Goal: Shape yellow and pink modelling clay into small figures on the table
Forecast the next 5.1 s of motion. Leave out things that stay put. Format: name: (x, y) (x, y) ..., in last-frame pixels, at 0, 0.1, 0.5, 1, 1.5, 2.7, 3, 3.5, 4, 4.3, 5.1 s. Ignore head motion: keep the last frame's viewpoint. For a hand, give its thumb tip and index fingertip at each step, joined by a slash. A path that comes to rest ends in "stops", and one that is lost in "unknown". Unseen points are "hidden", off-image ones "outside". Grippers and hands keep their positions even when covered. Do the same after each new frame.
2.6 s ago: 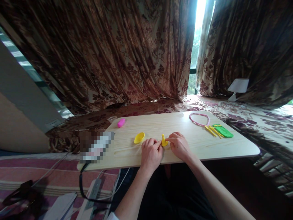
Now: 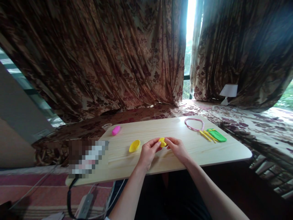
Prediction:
yellow clay stem with flared base: (163, 142) (162, 144) (164, 146) (164, 146) (164, 147) (166, 148) (162, 145) (164, 148) stops
left hand: (162, 142)/(162, 139) (161, 142)/(162, 141) (163, 144)/(163, 144) (162, 144)/(163, 144) (163, 146)/(163, 146) (164, 147)/(165, 146) (161, 145)/(162, 143) (163, 147)/(164, 145) stops
right hand: (166, 139)/(162, 140) (166, 140)/(162, 142) (165, 141)/(163, 146) stops

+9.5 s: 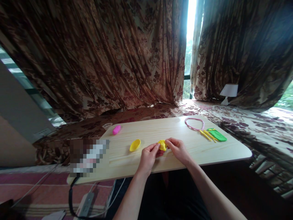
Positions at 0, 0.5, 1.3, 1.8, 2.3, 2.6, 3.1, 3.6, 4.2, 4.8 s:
left hand: (161, 145)/(162, 143) (163, 146)/(165, 146) (160, 145)/(162, 142) (160, 145)/(161, 142) (162, 145)/(164, 145) (163, 145)/(165, 148) (162, 146)/(165, 148) (162, 148)/(165, 147) (162, 148)/(166, 148) (161, 148)/(165, 145)

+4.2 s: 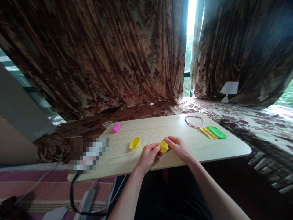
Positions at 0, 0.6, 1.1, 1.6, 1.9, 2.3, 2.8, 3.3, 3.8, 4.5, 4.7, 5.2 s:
left hand: (162, 145)/(166, 145) (161, 145)/(164, 143) (162, 144)/(166, 146) (163, 145)/(165, 146) (159, 143)/(161, 141) (161, 143)/(163, 143) (163, 145)/(166, 149) (159, 143)/(162, 141) stops

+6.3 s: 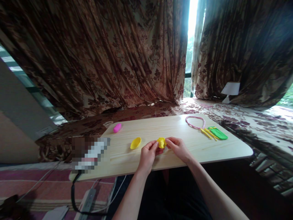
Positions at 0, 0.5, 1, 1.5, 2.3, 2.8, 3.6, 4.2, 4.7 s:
left hand: (160, 142)/(161, 141) (161, 143)/(162, 141) (162, 144)/(164, 143) (161, 143)/(162, 142) (163, 145)/(163, 141) (159, 142)/(161, 140) (161, 143)/(162, 142) (160, 145)/(162, 142) (162, 140)/(163, 135)

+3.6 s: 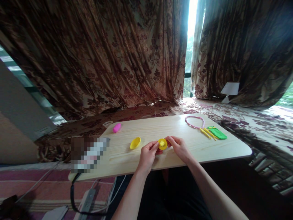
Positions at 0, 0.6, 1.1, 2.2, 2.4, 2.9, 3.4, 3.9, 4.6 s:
left hand: (160, 143)/(161, 141) (160, 145)/(161, 142) (162, 140)/(163, 135) (163, 138)/(165, 139) (163, 139)/(163, 134) (161, 145)/(162, 142) (160, 146)/(161, 143) (160, 150)/(163, 148) (143, 139)/(146, 138)
right hand: (168, 138)/(165, 144) (164, 142)/(163, 141) (166, 143)/(163, 143) (166, 143)/(164, 143) (166, 143)/(164, 144) (170, 142)/(165, 141) (171, 146)/(165, 145) (171, 148)/(162, 147) (164, 143)/(162, 139)

